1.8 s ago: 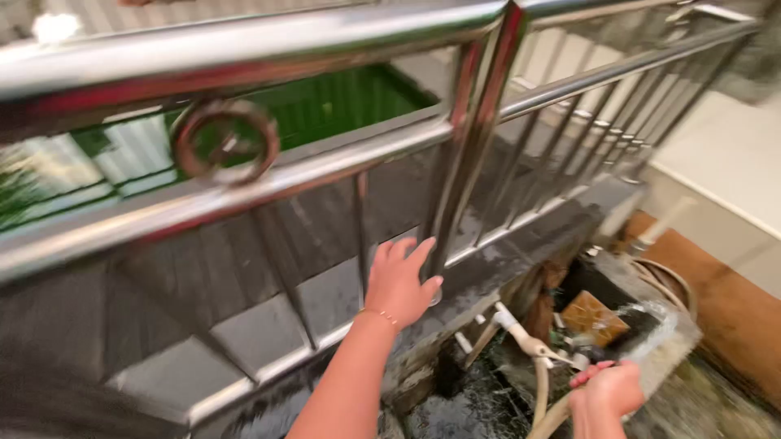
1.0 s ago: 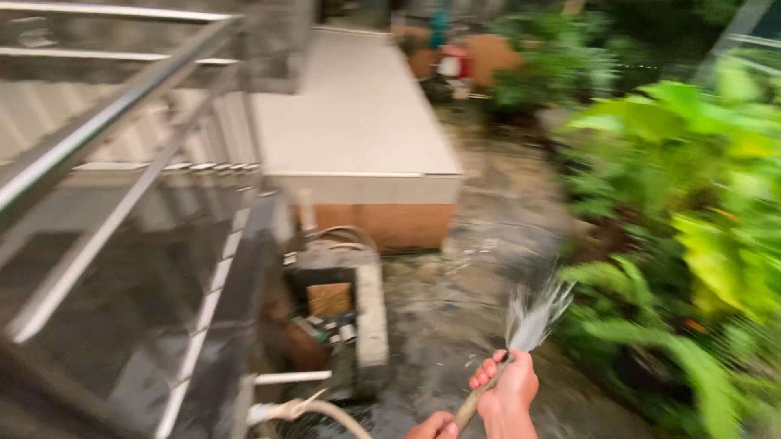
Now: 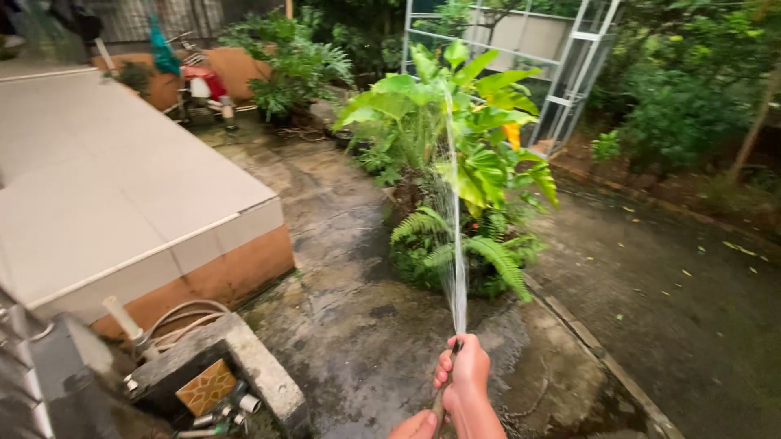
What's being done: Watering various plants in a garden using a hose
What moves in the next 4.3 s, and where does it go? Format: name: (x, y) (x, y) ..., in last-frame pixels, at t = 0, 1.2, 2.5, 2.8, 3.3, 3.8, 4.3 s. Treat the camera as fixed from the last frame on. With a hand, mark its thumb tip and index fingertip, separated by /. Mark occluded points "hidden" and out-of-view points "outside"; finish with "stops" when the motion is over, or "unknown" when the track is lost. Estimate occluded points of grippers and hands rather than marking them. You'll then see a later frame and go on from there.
beige garden hose: (441, 400) outside (431, 392) (442, 396) (467, 416) (467, 415) (477, 438)
left hand: (433, 415)/(447, 425) (492, 390)/(490, 375) (418, 341)/(424, 368) (422, 338)/(432, 359) (453, 358)/(472, 379) (454, 358)/(472, 361) (471, 390)/(482, 385)
right hand: (456, 339)/(452, 344) (508, 420)/(497, 429) (434, 330)/(430, 338) (440, 319)/(436, 326) (463, 346)/(458, 355) (460, 343)/(460, 348) (480, 369)/(472, 376)

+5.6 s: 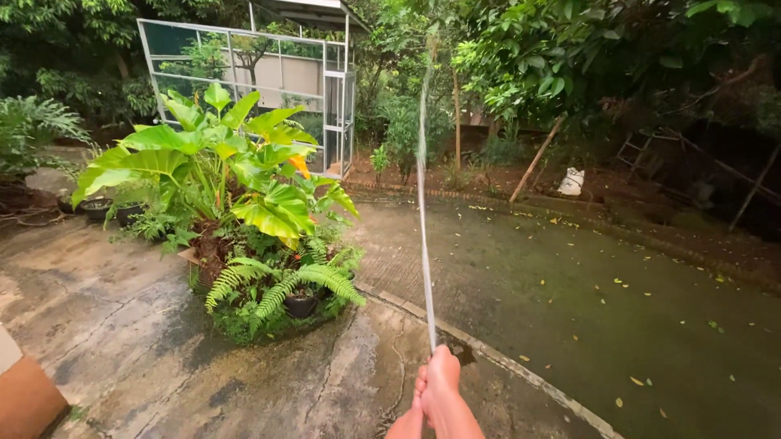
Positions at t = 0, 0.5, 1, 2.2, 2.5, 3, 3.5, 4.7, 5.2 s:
beige garden hose: (426, 409) (427, 398) (433, 390) (446, 419) (466, 426) (445, 418) (432, 370) (422, 380) (418, 382)
left hand: (420, 388)/(434, 408) (429, 356)/(440, 381) (431, 381)/(439, 406) (439, 402)/outside (451, 428)/outside (439, 426)/outside (430, 402)/(417, 419) (417, 422)/(412, 425) (412, 423)/(411, 423)
right hand: (437, 356)/(430, 363) (450, 317)/(443, 321) (446, 341)/(442, 345) (467, 363)/(456, 364) (500, 381)/(497, 379) (462, 360)/(458, 363) (454, 299)/(449, 302) (443, 315)/(441, 314) (445, 316)/(441, 315)

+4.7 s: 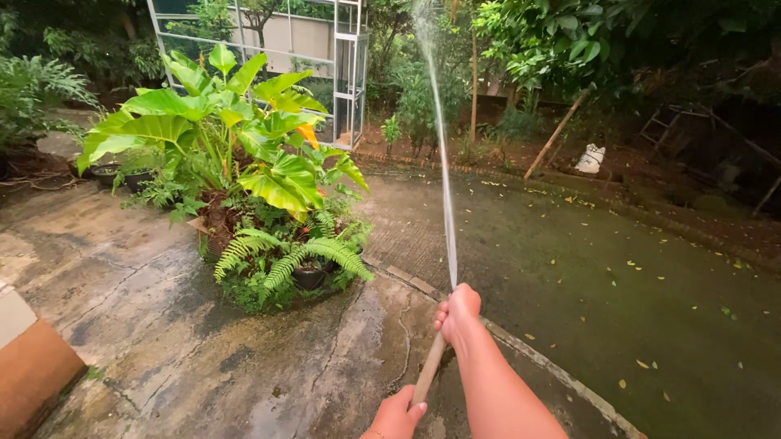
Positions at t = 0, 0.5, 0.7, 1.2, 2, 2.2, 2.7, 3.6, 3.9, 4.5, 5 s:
beige garden hose: (431, 363) (427, 367) (425, 371) (432, 366) (463, 387) (481, 399) (419, 388) (430, 398) (418, 398) (406, 416) (417, 368)
left hand: (424, 404)/(418, 406) (418, 405)/(417, 405) (418, 407)/(414, 407) (425, 404)/(414, 406) (451, 422)/(446, 422) (469, 433)/(459, 433) (416, 425)/(406, 427) (409, 414)/(410, 407) (392, 335)/(390, 323) (389, 340)/(373, 323) (391, 349)/(383, 336)
right hand: (456, 300)/(454, 299) (458, 302)/(454, 300) (459, 303)/(456, 301) (466, 295)/(459, 296) (505, 328)/(496, 323) (523, 346)/(522, 342) (446, 313)/(438, 316) (431, 323)/(425, 340) (424, 378)/(416, 377) (402, 384)/(403, 404) (433, 286)/(431, 288)

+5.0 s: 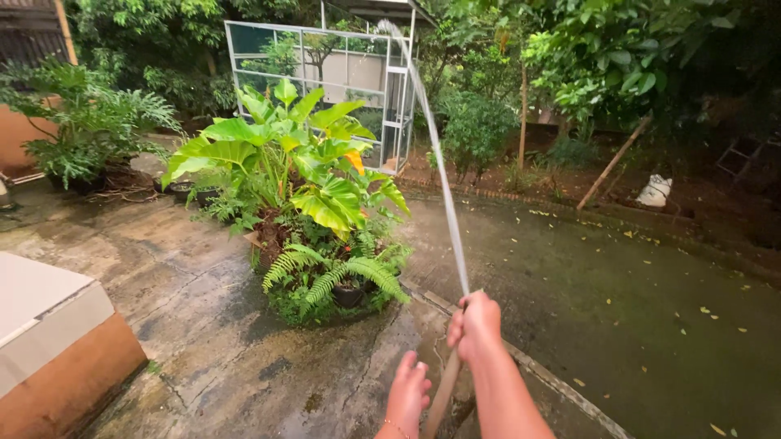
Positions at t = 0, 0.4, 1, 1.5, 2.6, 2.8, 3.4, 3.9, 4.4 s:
beige garden hose: (445, 384) (448, 366) (455, 381) (449, 384) (449, 380) (450, 382) (449, 382) (444, 377) (421, 358)
left hand: (422, 366)/(415, 352) (433, 374)/(451, 411) (440, 393)/(451, 431) (435, 393)/(445, 431) (435, 393)/(443, 428) (436, 394)/(444, 428) (435, 395)/(443, 431) (429, 391)/(439, 428) (410, 375)/(420, 409)
right hand: (465, 304)/(463, 305) (471, 296)/(468, 295) (478, 318)/(475, 317) (472, 317)/(467, 316) (471, 310)/(468, 312) (471, 311)/(468, 313) (469, 313)/(466, 315) (461, 305)/(455, 310) (433, 286)/(429, 292)

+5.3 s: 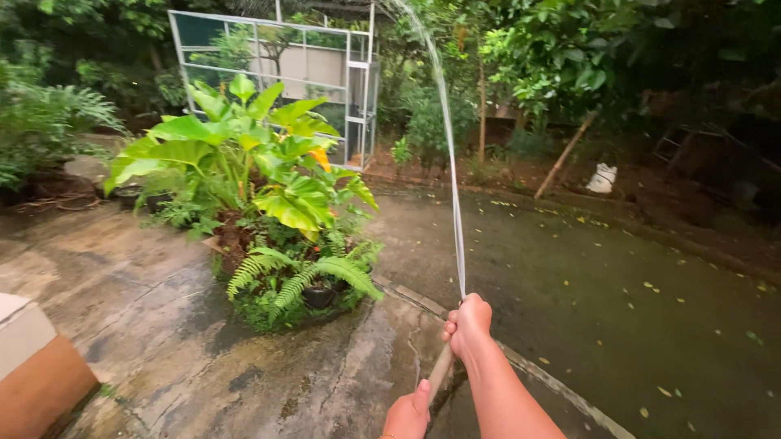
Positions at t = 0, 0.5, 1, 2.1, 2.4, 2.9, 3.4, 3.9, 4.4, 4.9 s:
beige garden hose: (441, 368) (459, 394) (486, 417) (450, 334) (425, 318) (416, 294) (421, 315) (418, 336) (408, 337) (400, 335)
left hand: (424, 380)/(427, 422) (443, 407)/outside (463, 427)/outside (437, 346)/(429, 375) (415, 329)/(408, 358) (407, 306)/(408, 331) (412, 328)/(411, 351) (409, 352)/(405, 374) (401, 352)/(398, 374) (392, 350)/(393, 374)
right hand: (465, 308)/(463, 309) (490, 332)/(487, 329) (524, 363)/(524, 359) (469, 281)/(469, 281) (443, 269)/(440, 268) (429, 245)/(426, 246) (434, 272)/(431, 270) (433, 288)/(430, 288) (422, 286)/(420, 287) (411, 285)/(407, 287)

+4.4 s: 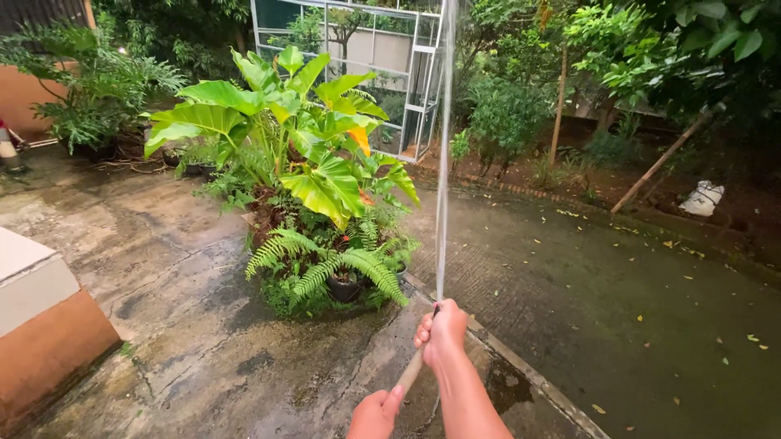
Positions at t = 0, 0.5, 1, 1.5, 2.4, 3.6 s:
beige garden hose: (410, 372) (398, 367) (397, 375) (405, 388) (441, 416) (438, 410)
left hand: (400, 387)/(393, 414) (388, 382)/(386, 413) (387, 390)/(373, 417) (390, 404)/(374, 428) (425, 428)/outside (422, 419)/outside
right hand: (437, 308)/(434, 309) (421, 304)/(415, 306) (421, 313)/(419, 317) (436, 332)/(434, 331) (481, 364)/(479, 362) (477, 360)/(474, 356)

